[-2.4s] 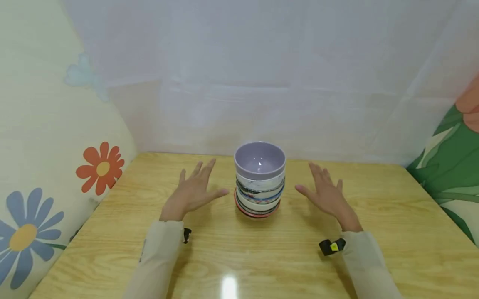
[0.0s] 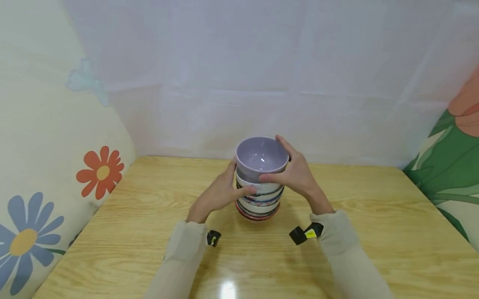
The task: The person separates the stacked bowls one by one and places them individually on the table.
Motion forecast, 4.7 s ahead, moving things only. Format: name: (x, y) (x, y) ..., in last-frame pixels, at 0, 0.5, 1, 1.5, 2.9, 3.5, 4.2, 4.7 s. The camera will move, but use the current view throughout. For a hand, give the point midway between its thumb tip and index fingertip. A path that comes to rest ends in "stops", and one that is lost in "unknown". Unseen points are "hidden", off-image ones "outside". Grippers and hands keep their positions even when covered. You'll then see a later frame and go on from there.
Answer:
purple bowl: (262, 159) (278, 147) (300, 150) (310, 164) (307, 198) (305, 203) stops
right hand: (260, 156) (277, 146) (299, 149) (309, 162) (305, 196) (301, 200) (302, 204) (302, 204)

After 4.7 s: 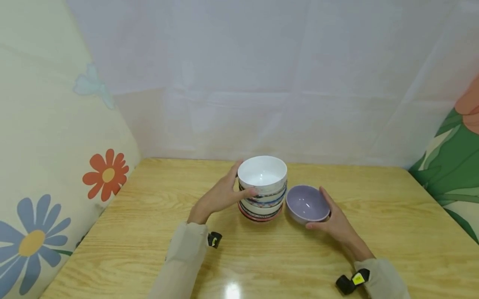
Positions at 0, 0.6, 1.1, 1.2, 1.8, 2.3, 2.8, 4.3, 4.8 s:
right hand: (306, 205) (305, 203) (301, 193) (298, 191) (282, 176) (270, 167) (261, 170) (262, 173) (264, 168)

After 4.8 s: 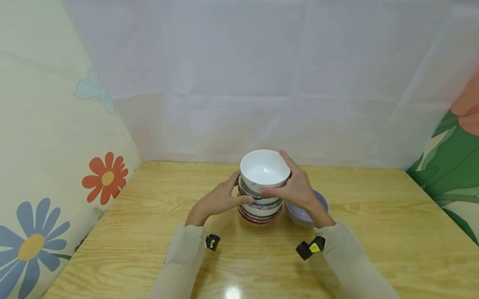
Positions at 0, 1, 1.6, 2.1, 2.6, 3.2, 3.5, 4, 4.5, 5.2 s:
white bowl: (265, 171) (282, 161) (300, 162) (309, 168) (320, 173) (331, 179) (336, 183) (345, 188) (351, 194) (353, 201)
right hand: (263, 169) (282, 161) (298, 162) (307, 168) (318, 172) (329, 180) (334, 183) (344, 189) (350, 195) (353, 201)

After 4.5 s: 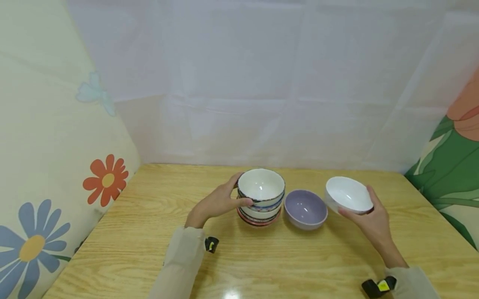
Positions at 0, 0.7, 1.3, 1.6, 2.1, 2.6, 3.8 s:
white bowl: (349, 197) (351, 203) (350, 208) (351, 210) stops
right hand: (347, 197) (350, 204) (350, 207) (350, 209) (352, 210) (353, 213) (349, 202)

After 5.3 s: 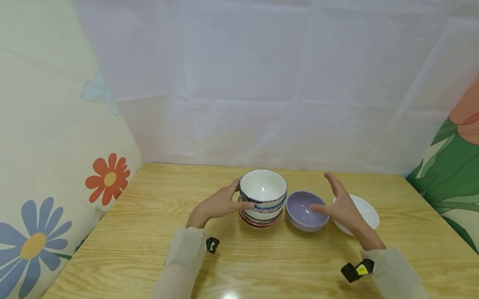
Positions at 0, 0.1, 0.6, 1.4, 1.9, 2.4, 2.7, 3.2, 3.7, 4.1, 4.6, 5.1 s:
cream bowl with dark rim: (263, 189) (263, 189) (263, 189) (263, 189) (263, 188) (263, 188) (263, 188) (263, 188) (265, 186) (266, 183) (271, 180) (278, 177)

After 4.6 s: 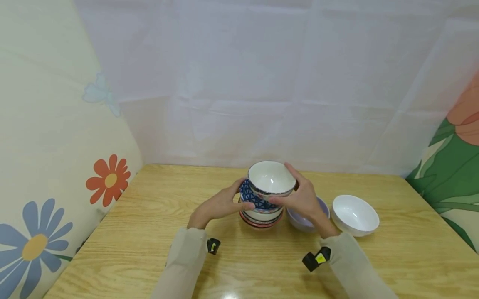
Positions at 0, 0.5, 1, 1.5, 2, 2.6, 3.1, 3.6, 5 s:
cream bowl with dark rim: (272, 180) (279, 178) (285, 177) (297, 177) (308, 179) (319, 183) (331, 187) (342, 192) (372, 203)
right hand: (270, 180) (277, 178) (284, 177) (296, 177) (306, 178) (317, 183) (329, 187) (342, 192) (372, 203)

